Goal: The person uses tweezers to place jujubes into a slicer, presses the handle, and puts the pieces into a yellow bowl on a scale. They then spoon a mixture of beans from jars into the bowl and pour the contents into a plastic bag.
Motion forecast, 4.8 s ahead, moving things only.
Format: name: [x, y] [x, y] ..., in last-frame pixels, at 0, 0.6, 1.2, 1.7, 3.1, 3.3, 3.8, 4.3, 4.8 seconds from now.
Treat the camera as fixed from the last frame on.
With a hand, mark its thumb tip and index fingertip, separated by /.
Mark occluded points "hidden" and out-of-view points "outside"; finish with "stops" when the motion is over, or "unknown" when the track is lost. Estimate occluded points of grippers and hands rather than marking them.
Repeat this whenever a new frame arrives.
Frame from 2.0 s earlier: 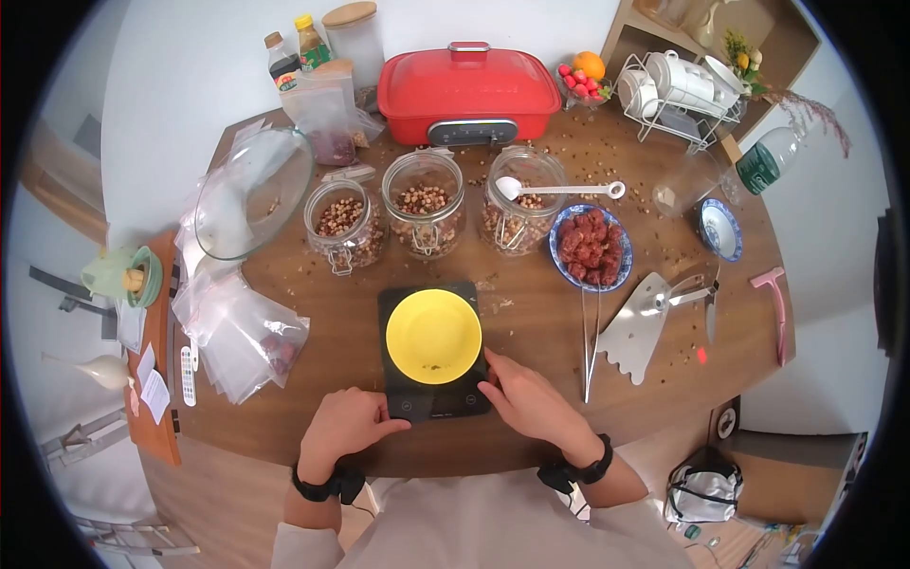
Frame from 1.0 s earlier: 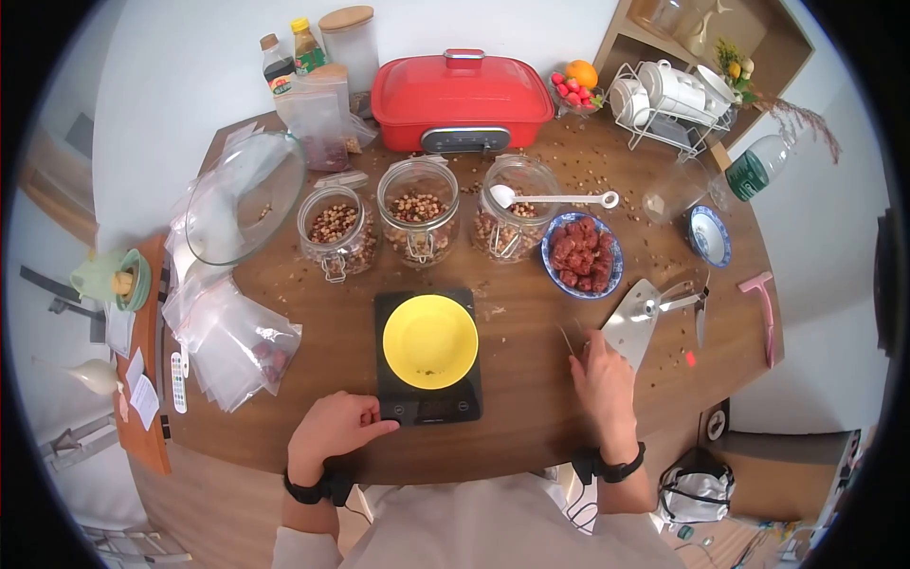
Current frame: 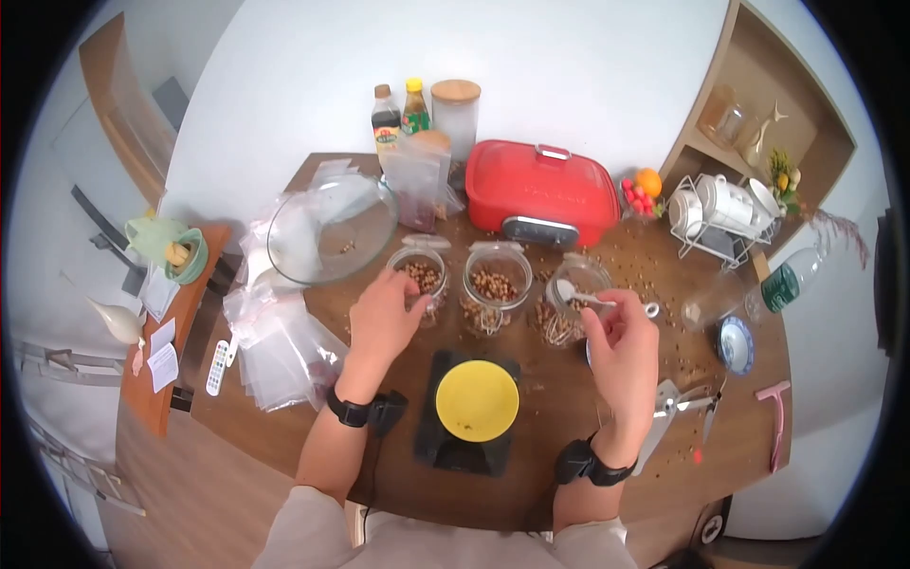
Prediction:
left hand: [423, 299]/[406, 289] [455, 297]/[447, 275] [497, 311]/[473, 296] [487, 308]/[466, 292] [491, 309]/[468, 290] [491, 308]/[468, 289] [474, 286]/[458, 283] [478, 286]/[459, 285] [475, 291]/[453, 294]
right hand: [586, 315]/[602, 302] [613, 294]/[612, 291] [634, 271]/[622, 285] [623, 267]/[607, 286] [606, 273]/[599, 279] [618, 270]/[608, 281] [635, 268]/[615, 281] [667, 273]/[647, 281] [682, 281]/[664, 281]

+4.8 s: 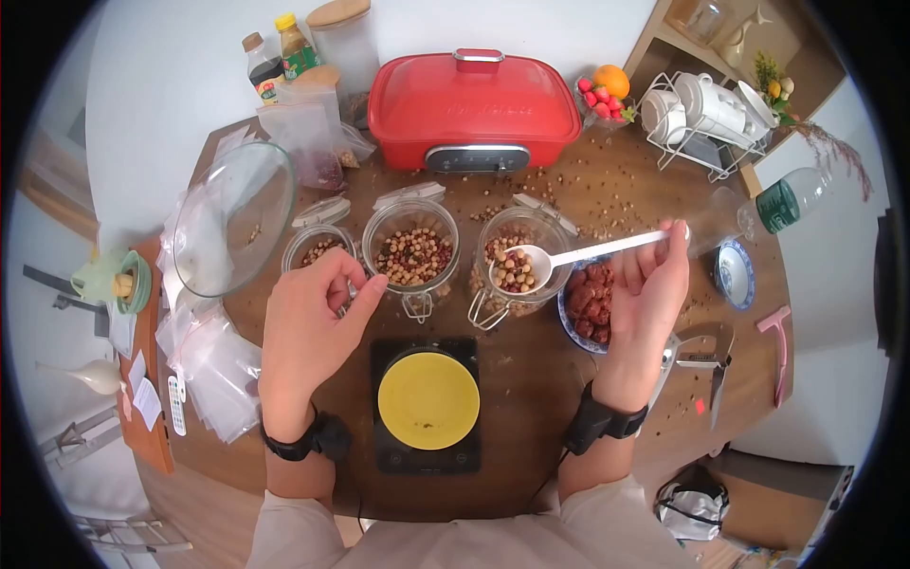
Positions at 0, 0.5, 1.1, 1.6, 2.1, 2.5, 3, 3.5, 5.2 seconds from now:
white long-handled plastic spoon: [590, 252] [497, 326] [433, 380] [529, 338] [610, 255] [571, 245] [577, 238] [588, 247] [443, 359]
large glass clip-top jar of mixed beans: [411, 256] [411, 256] [411, 256] [413, 253] [410, 238] stops
left hand: [379, 283]/[351, 293] [356, 281]/[334, 294] [382, 300]/[352, 265] [395, 303]/[372, 266] [393, 292]/[374, 268] [434, 362]/[412, 351] [361, 355]/[351, 367] [372, 366]/[356, 389] [384, 367]/[374, 379]
right hand: [685, 222]/[660, 223] [557, 233]/[528, 267] [455, 372]/[447, 374] [648, 274]/[587, 305] [692, 236]/[642, 249] [596, 230]/[577, 246] [631, 207]/[600, 228] [668, 210]/[638, 224] [478, 302]/[465, 337]

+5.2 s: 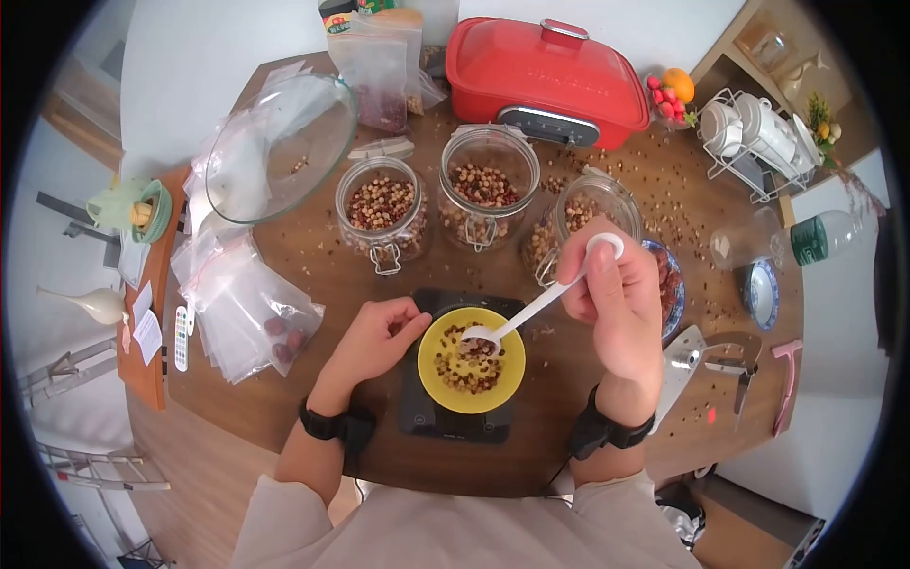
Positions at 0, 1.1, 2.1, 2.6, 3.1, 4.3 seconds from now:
white long-handled plastic spoon: [540, 302] [682, 244] [636, 217] [646, 231] [651, 230] [612, 274]
right hand: [595, 244]/[562, 284] [792, 267]/[744, 252] [702, 197]/[647, 216] [722, 199]/[672, 216] [744, 221]/[704, 219] [725, 209]/[689, 227]

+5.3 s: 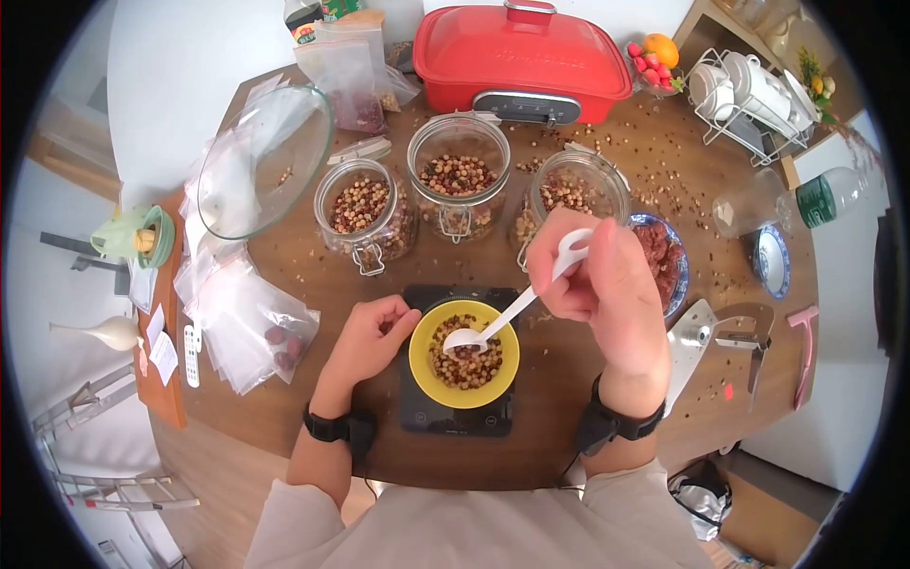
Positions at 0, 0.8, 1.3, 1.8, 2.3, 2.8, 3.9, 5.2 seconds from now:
white long-handled plastic spoon: [518, 304] [621, 242] [646, 202] [610, 189] [613, 200] [643, 198] [546, 286] [661, 215]
right hand: [603, 213]/[538, 291] [788, 231]/[728, 250] [743, 184]/[680, 196] [683, 163]/[633, 186] [689, 160]/[644, 183] [740, 190]/[708, 190] [641, 165]/[598, 222] [798, 221]/[764, 220]

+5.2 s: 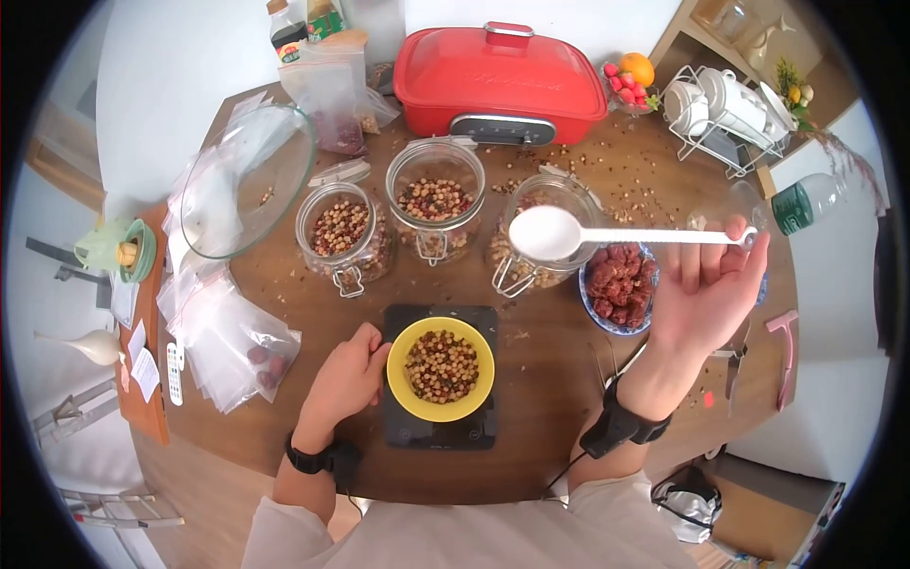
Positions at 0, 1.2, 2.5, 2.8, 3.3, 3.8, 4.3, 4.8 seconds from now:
white long-handled plastic spoon: [631, 235] [611, 217] [486, 325] [485, 335] [538, 293] [501, 188] [461, 223] [478, 217]
right hand: [767, 233]/[733, 235] [714, 198]/[681, 201] [549, 249]/[510, 307] [567, 265]/[513, 331] [689, 215]/[613, 264] [599, 203]/[546, 204] [519, 214]/[491, 229] [561, 194]/[523, 210]

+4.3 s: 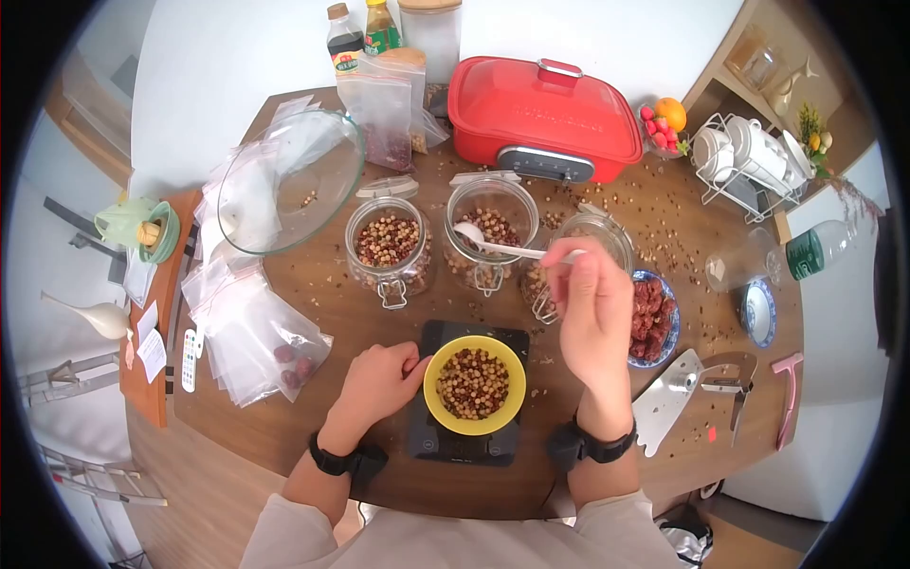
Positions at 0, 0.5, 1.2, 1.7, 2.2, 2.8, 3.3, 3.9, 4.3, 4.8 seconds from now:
white long-handled plastic spoon: [520, 252] [534, 248] [592, 236] [553, 332] [547, 339] [527, 347] [541, 337] [572, 234] [514, 247] [538, 239]
glass clip-top jar of mixed beans: [576, 262] [576, 262] [576, 262] [576, 262] [576, 262] [582, 263] [591, 252] [596, 242] stops
right hand: [574, 250]/[545, 260] [610, 236]/[573, 246] [715, 240]/[684, 236] [646, 246]/[602, 290] [634, 256]/[581, 318] [584, 262]/[552, 328] [613, 245]/[582, 305] [674, 266]/[621, 255] [551, 253]/[531, 257] [626, 231]/[589, 237]

